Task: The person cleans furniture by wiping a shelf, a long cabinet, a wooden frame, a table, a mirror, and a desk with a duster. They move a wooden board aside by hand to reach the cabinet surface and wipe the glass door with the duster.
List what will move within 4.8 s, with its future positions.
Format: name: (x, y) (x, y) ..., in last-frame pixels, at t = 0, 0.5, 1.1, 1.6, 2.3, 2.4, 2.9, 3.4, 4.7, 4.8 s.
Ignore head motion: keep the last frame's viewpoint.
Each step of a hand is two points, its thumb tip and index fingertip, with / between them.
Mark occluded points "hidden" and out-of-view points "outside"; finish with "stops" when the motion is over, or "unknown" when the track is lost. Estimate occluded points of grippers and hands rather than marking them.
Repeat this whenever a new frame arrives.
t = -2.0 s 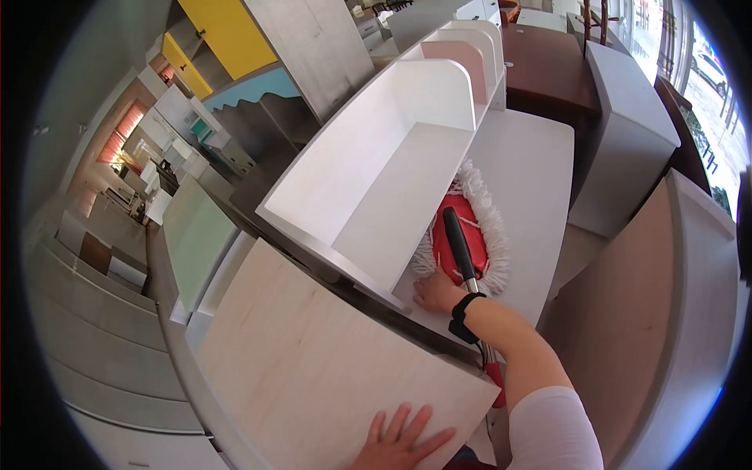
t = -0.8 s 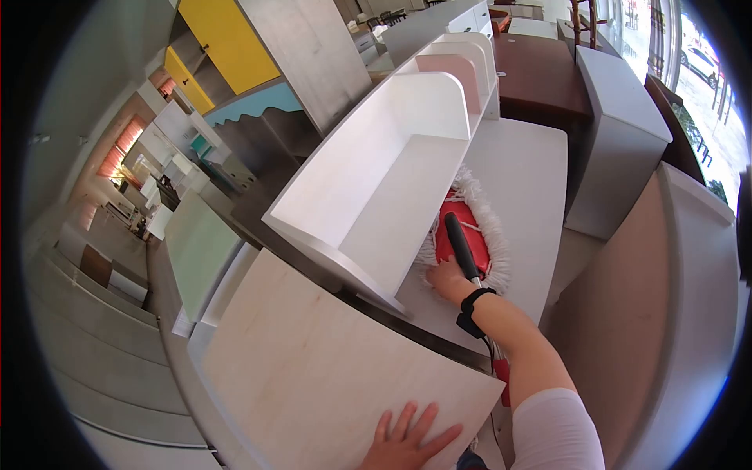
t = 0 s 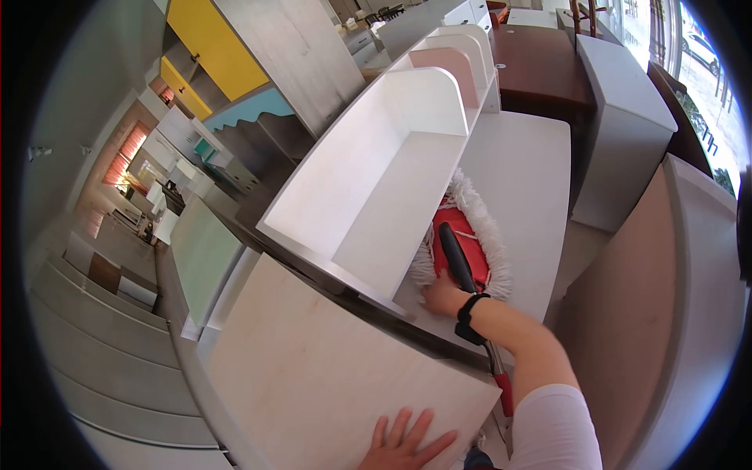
red duster with white fringe: (457, 261) (457, 261) (459, 271) (483, 267) (544, 337) (526, 389) outside hidden hidden hidden
right hand: (426, 307)/(429, 295) (446, 314)/(439, 287) (493, 387)/(498, 370) (518, 376)/(526, 361) (495, 431)/(508, 419) (479, 466)/(493, 456) outside unknown

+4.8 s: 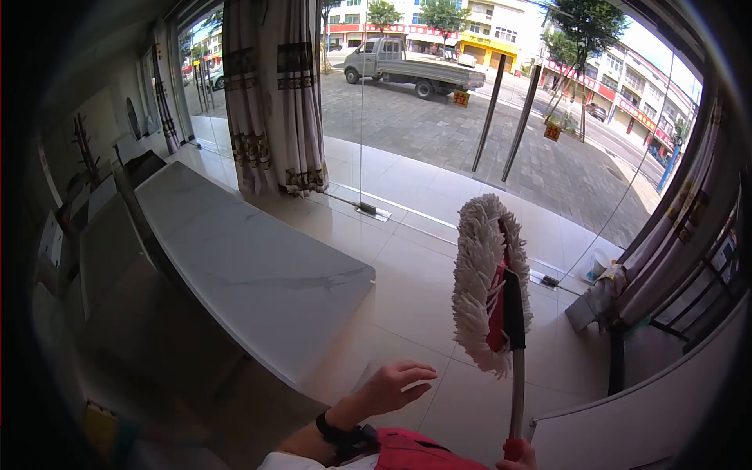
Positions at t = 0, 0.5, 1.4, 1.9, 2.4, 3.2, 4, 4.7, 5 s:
red duster with white fringe: (502, 305) (329, 311) (334, 260) (270, 195) (239, 212) (322, 257) (242, 177) (185, 153) (170, 153)
left hand: (427, 391)/(434, 374) (412, 315)/(397, 321) (380, 229)/(376, 230) (309, 179)/(306, 181) (271, 188)/(271, 189) (309, 207)/(311, 210) (249, 176)/(251, 179) (207, 150)/(206, 150) (190, 149)/(188, 150)
right hand: (500, 458)/(506, 446) (491, 331)/(479, 319) (430, 194)/(426, 190) (367, 161)/(368, 158) (315, 160)/(313, 160) (306, 172)/(299, 172) (269, 145)/(270, 146) (236, 131)/(239, 132) (218, 134)/(218, 135)

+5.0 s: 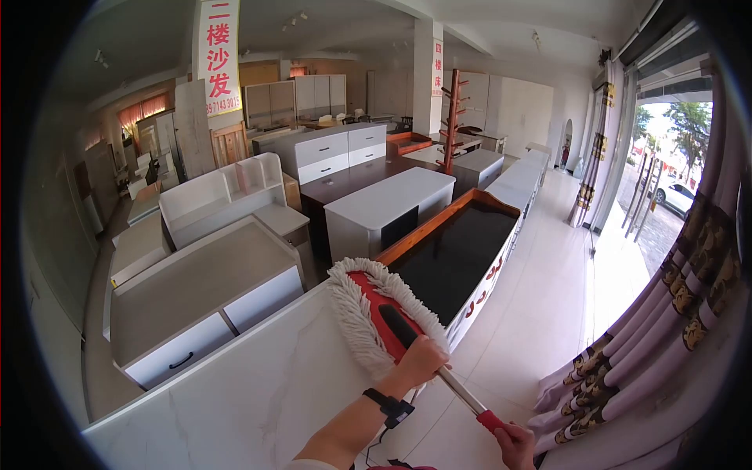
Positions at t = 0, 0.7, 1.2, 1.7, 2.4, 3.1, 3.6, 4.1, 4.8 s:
red duster with white fringe: (398, 327) (488, 324) (464, 303) (471, 249) (507, 205) (515, 200) (507, 183) (498, 165) (396, 199)
left hand: (446, 366)/(441, 365) (552, 336)/(550, 335) (505, 318)/(499, 320) (503, 260)/(499, 261) (526, 221)/(525, 221) (531, 215)/(531, 214) unknown
right hand: (497, 434)/(500, 432) (616, 358)/(616, 350) (553, 339)/(554, 338) (548, 271)/(550, 272) (554, 234)/(555, 234) (565, 223)/(562, 224) unknown

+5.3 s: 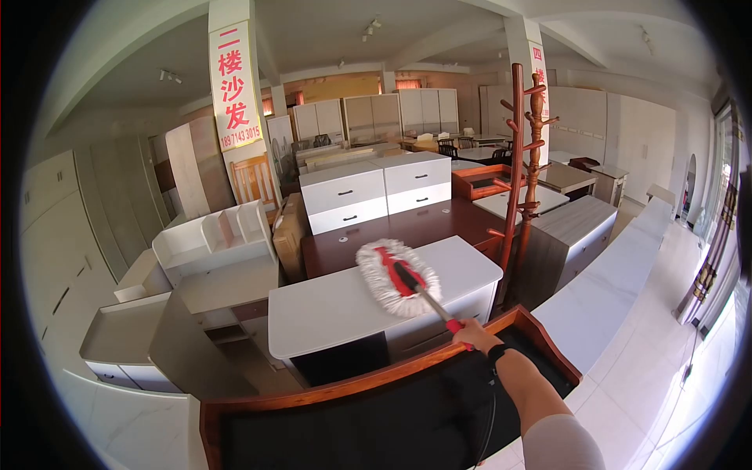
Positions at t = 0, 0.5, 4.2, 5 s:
red duster with white fringe: (376, 310) (467, 273) (109, 417) outside

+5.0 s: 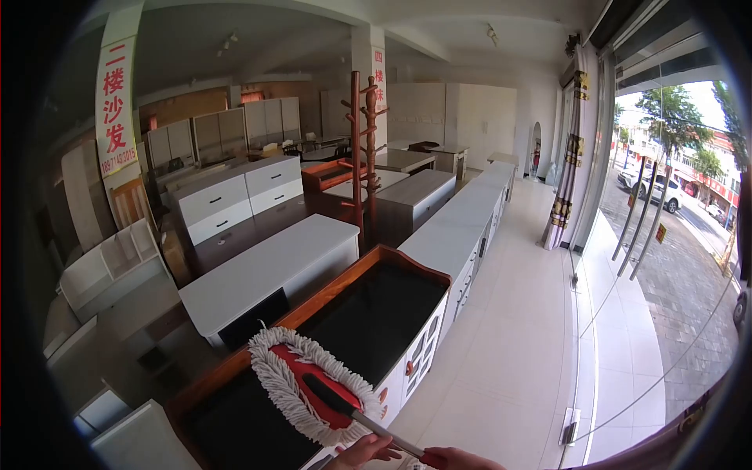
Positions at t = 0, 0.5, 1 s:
red duster with white fringe: (325, 394) (442, 285) (454, 258)
left hand: (388, 437)/(398, 445) (480, 324)/(492, 323) (489, 276)/(488, 284)
right hand: outside/(424, 456) (511, 368)/(503, 358) (519, 293)/(511, 291)

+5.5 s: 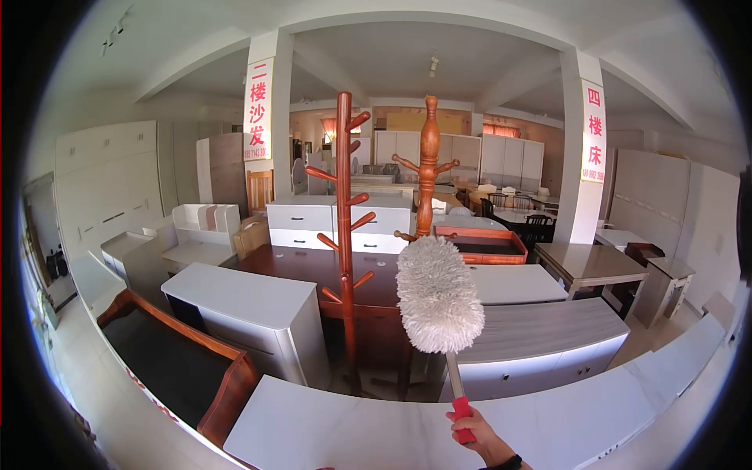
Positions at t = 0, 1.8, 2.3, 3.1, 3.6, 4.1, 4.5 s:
red duster with white fringe: (442, 310) hidden hidden (330, 269) (311, 379) (323, 335) (358, 343)

